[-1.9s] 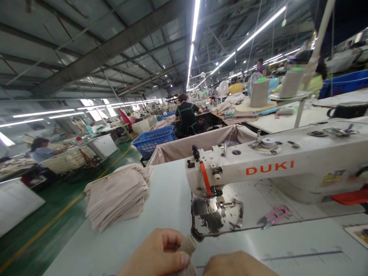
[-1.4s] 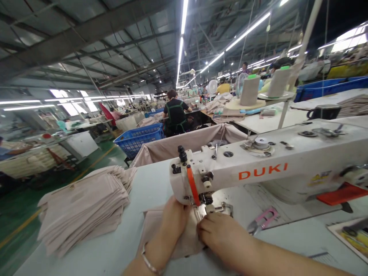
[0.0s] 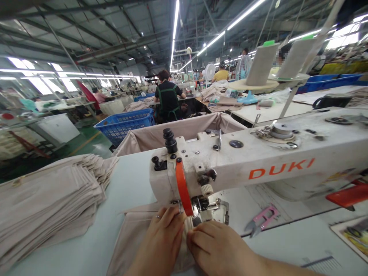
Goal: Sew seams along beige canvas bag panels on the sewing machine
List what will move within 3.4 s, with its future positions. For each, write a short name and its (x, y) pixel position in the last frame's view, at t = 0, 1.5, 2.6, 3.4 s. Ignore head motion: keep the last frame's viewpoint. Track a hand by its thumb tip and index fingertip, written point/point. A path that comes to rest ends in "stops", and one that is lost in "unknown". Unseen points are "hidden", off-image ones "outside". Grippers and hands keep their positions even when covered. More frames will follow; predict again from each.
beige canvas zip pouch: (152, 242) (154, 219) (153, 214) (149, 199)
left hand: (177, 226)/(189, 215) (178, 234)/(193, 223) unknown
right hand: (190, 251)/(189, 246) (198, 256)/(191, 251) (207, 243)/(194, 240) (203, 236)/(198, 236)

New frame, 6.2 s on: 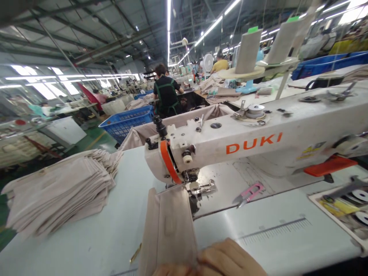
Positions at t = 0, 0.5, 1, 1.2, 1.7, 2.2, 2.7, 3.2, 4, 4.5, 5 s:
beige canvas zip pouch: hidden (168, 221) (168, 204) (167, 196) (164, 192) (163, 193) (158, 187) (157, 184) (157, 222) (156, 210) (152, 196)

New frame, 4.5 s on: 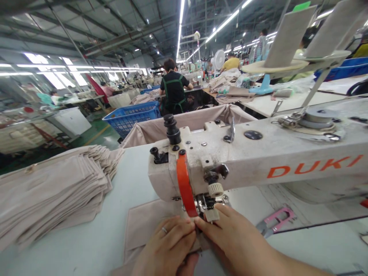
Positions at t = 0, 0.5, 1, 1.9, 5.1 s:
beige canvas zip pouch: (156, 228) (153, 209) (152, 196) (151, 201) hidden
left hand: (192, 246)/(199, 236) (187, 223)/(196, 218) (182, 217)/(188, 214) (187, 207)/(189, 214) (148, 275)/(147, 239)
right hand: (206, 236)/(197, 226) (211, 229)/(200, 227) (215, 206)/(218, 218) (206, 218)/(197, 220) outside/(172, 271)

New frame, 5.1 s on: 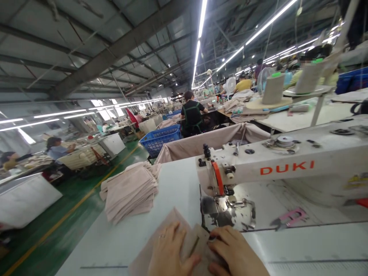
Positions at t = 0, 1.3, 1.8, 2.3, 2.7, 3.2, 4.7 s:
beige canvas zip pouch: (178, 251) (200, 264) (198, 268) (187, 217) (192, 216) (190, 220) (196, 221)
right hand: (215, 268)/(208, 253) (226, 259)/(225, 268) outside (219, 222)/(217, 224) (230, 239)/(223, 233) (224, 238)/(224, 238) (244, 240)/(236, 241)

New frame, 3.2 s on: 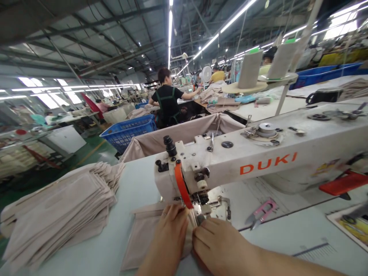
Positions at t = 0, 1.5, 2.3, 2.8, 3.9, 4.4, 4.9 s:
beige canvas zip pouch: (156, 236) (162, 238) (161, 237) (159, 217) (156, 205) (155, 202) (180, 247)
left hand: (183, 219)/(194, 214) (195, 258)/(196, 226) (187, 243)/(202, 231) (182, 232)/(197, 218) (189, 214)/(195, 219) (181, 207)/(185, 215) unknown
right hand: (197, 249)/(198, 248) (219, 249)/(210, 253) (202, 259)/(207, 261) (202, 251)/(196, 246) (207, 229)/(204, 233) (206, 229)/(204, 233) (200, 242)/(190, 228)

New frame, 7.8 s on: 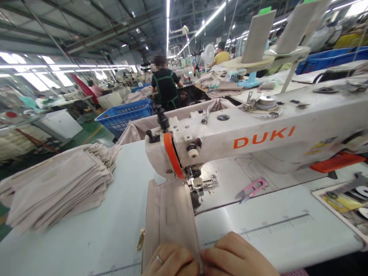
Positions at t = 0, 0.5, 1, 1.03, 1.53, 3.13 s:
beige canvas zip pouch: hidden hidden (170, 196) (170, 195) (163, 180) (158, 218)

